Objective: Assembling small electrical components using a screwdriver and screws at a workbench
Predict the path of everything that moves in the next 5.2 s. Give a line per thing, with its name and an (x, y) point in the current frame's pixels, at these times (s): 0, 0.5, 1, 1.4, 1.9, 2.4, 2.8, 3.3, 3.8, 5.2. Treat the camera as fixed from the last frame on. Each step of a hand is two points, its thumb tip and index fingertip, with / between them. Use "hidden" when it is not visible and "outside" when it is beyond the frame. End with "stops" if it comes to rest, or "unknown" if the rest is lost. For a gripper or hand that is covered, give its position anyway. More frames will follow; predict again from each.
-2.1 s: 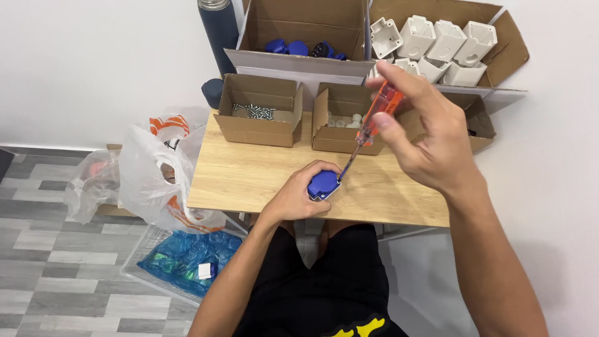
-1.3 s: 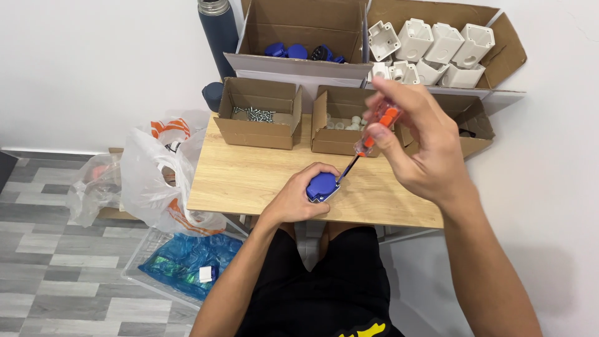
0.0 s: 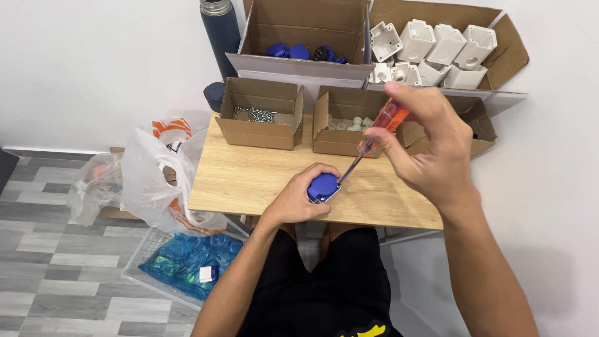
orange-handled screwdriver: (376, 134) (374, 134) (373, 138) (371, 131) (369, 139) stops
right hand: (365, 127)/(390, 90) (387, 130)/(382, 88) (358, 132)/(378, 93) (382, 129)/(383, 78) (350, 140)/(383, 96) (376, 141)/(373, 93) (356, 142)/(374, 96) (378, 133)/(380, 91) (351, 142)/(378, 98) (363, 142)/(377, 88)

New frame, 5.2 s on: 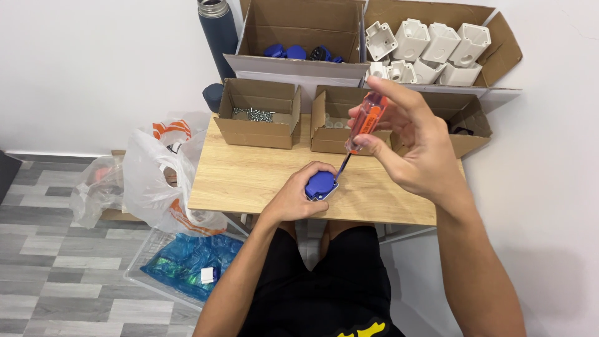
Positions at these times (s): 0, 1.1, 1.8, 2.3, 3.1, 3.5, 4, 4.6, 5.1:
orange-handled screwdriver: (361, 131) (360, 131) (362, 133) (362, 136) (365, 143) (362, 137) (361, 136) (362, 128) (354, 124)
blue-lidded socket on white housing: (321, 185) (321, 185) (320, 185) (321, 186) (320, 185) (320, 185) (320, 185) (324, 187) (332, 194)
left hand: (324, 203)/(336, 176) (323, 203)/(336, 176) (324, 202)/(336, 176) (323, 203)/(336, 176) (323, 203)/(336, 176) (322, 203)/(335, 176) (323, 203)/(335, 175) (331, 207)/(335, 172) (345, 197)/(326, 173)
right hand: (358, 137)/(370, 85) (346, 141)/(371, 87) (349, 141)/(374, 91) (363, 143)/(367, 83) (366, 150)/(363, 93) (349, 152)/(366, 95) (363, 142)/(363, 90) (344, 133)/(379, 98) (337, 120)/(371, 98)

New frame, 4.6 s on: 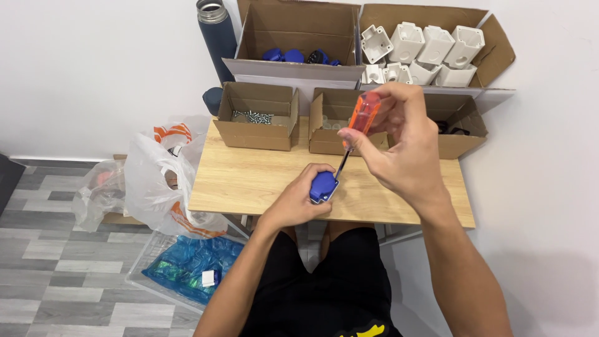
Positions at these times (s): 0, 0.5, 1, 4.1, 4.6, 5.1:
orange-handled screwdriver: (358, 125) (350, 122) (401, 100) (485, 58) (464, 75) (446, 91)
blue-lidded socket on white housing: (323, 186) (330, 192) (324, 183) (324, 171) stops
small silver screw: hidden hidden hidden outside (328, 8) (343, 124)
left hand: (330, 206)/(334, 171) (344, 195)/(325, 172) (338, 189)/(323, 165) (323, 9)/(318, 2) (329, 13)/(322, 4) (333, 51)/(334, 37)
right hand: (340, 131)/(374, 96) (333, 119)/(366, 96) (404, 93)/(415, 72) (558, 94)/(551, 99) unknown

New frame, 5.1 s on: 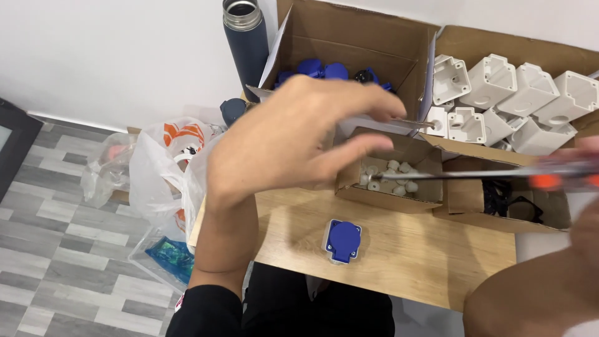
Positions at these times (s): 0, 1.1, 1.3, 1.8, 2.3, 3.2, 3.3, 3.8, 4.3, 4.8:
orange-handled screwdriver: (524, 175) (372, 199) (375, 200) (381, 189) (406, 205) (479, 198) (483, 197) (465, 199) (472, 204) (467, 200)
blue-lidded socket on white housing: (343, 241) (343, 241) (343, 241) (343, 241) (348, 248) (375, 239) (373, 238) stops
small silver screw: (376, 176) (335, 219) (337, 219) (350, 224) (378, 243) (422, 214) (422, 216) (418, 215) (422, 214) (428, 213)
left hand: (392, 143)/(397, 116) (379, 120)/(385, 94) (382, 120)/(387, 99) (342, 156)/(347, 139) (361, 271)/(356, 221) (372, 260)/(390, 223) (369, 259)/(387, 223) stops
right hand: outside/(575, 145) (389, 201)/(392, 168) (394, 203)/(391, 175) (386, 194)/(394, 154) (408, 218)/(422, 166) (470, 220)/(490, 160) (514, 203)/(501, 145) (458, 212)/(482, 173) (490, 210)/(493, 175) (498, 203)/(481, 165)

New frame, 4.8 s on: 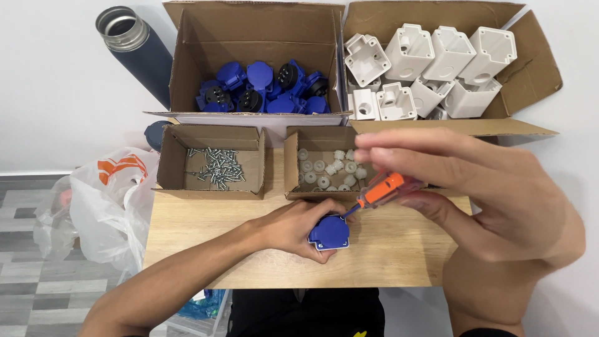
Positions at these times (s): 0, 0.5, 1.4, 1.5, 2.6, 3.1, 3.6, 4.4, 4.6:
orange-handled screwdriver: (378, 195) (390, 192) (374, 194) (372, 192) (382, 209) (382, 206) (394, 199) (376, 209) (379, 213)
right hand: (411, 190)/(381, 157) (381, 197)/(392, 161) (373, 213)/(373, 170) (388, 196)/(369, 162) (405, 209)/(375, 174) (377, 220)/(378, 187) (408, 210)/(384, 159) (402, 203)/(375, 183) (387, 229)/(382, 192)

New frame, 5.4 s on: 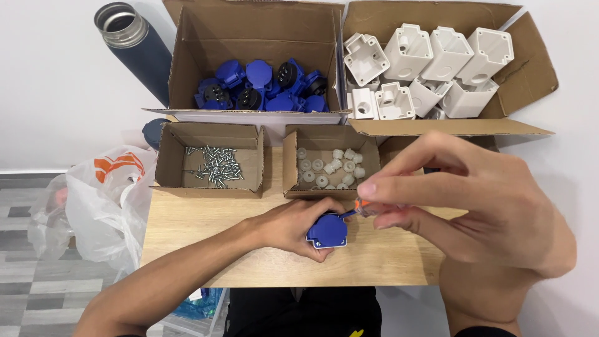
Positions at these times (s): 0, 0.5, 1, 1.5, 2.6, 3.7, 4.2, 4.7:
orange-handled screwdriver: (372, 207) (383, 204) (383, 213) (384, 218) (383, 206) (378, 200) (381, 210) (380, 207)
right hand: (384, 209)/(372, 194) (404, 214)/(362, 173) (383, 228)/(375, 205) (424, 219)/(386, 187) (380, 215)/(378, 188) (397, 209)/(367, 165) (373, 233)/(370, 187) (410, 206)/(374, 179)

